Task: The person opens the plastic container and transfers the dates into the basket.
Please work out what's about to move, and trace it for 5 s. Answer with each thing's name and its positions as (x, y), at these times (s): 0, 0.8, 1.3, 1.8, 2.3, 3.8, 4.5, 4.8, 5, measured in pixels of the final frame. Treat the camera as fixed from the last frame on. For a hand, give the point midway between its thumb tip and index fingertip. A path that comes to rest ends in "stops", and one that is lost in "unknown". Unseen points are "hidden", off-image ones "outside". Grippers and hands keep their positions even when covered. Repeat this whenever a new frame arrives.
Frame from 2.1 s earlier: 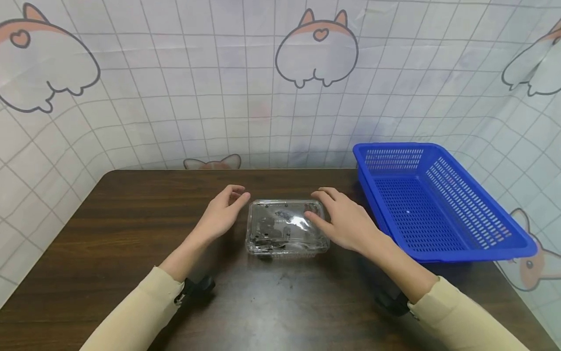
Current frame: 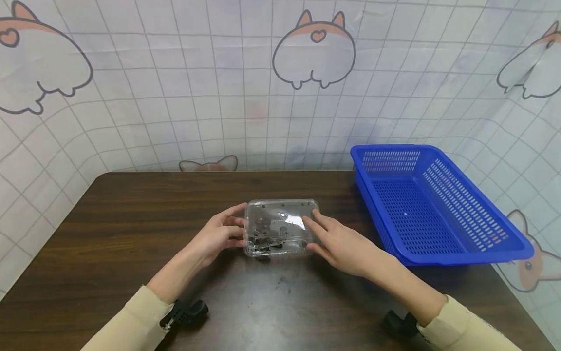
right hand: (304, 230) (305, 228) (310, 225) (312, 228) (310, 230) (300, 197) (300, 167) (298, 163) (296, 161)

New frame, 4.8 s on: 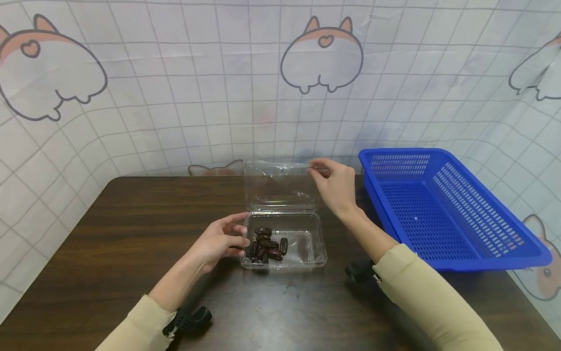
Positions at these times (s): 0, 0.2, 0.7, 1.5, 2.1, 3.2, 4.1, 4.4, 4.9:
right hand: (306, 166) (304, 164) (299, 170) (294, 181) (294, 187) (306, 190) (305, 187) (301, 189) (291, 206)

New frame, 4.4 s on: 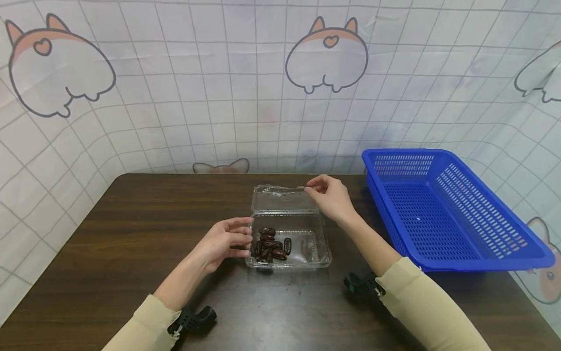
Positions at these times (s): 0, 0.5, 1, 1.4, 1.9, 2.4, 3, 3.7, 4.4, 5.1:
dark brown date: (288, 246) (288, 246) (288, 246) (287, 246) (287, 245) (287, 246) (286, 241) (283, 230) (299, 226) (338, 215)
right hand: (305, 188) (295, 204) (285, 225) (285, 236) (285, 241) (284, 244) (282, 238) (280, 225) (295, 220) (333, 209)

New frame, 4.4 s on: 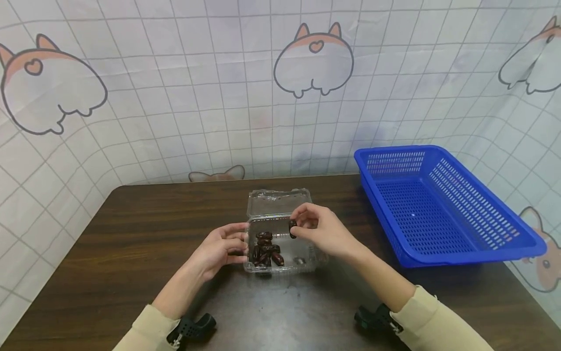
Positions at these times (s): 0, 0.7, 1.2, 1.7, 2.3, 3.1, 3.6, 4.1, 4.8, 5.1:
dark brown date: (293, 228) (330, 215) (363, 205) (399, 207) (414, 217) (425, 247) stops
right hand: (290, 222) (327, 210) (359, 199) (392, 202) (407, 211) (405, 211) (336, 207) (285, 235) (275, 252) (276, 252)

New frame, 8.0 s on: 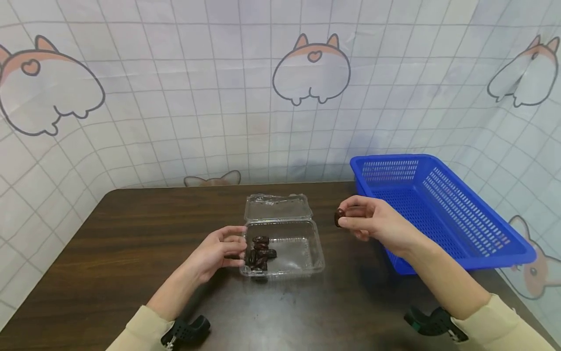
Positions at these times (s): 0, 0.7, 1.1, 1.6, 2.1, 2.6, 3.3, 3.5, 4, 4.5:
dark brown date: (339, 217) (377, 204) (392, 207) (399, 212) (403, 216) (404, 231) (420, 251) stops
right hand: (337, 215) (372, 204) (388, 207) (393, 211) (398, 213) (397, 226) (400, 233) (400, 230) (385, 223) (360, 220)

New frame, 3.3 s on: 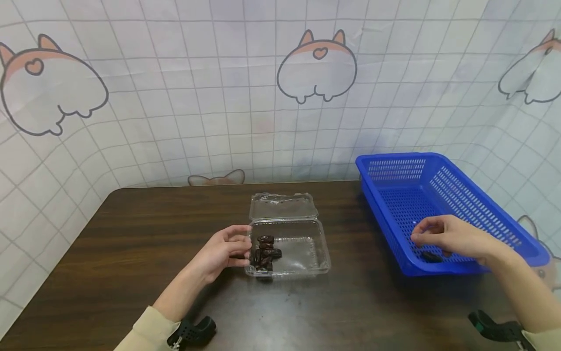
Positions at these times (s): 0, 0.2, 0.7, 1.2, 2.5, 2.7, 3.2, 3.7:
right hand: (407, 234) (407, 231) (391, 224) (366, 220) (294, 234) (287, 236) (277, 243) (272, 248)

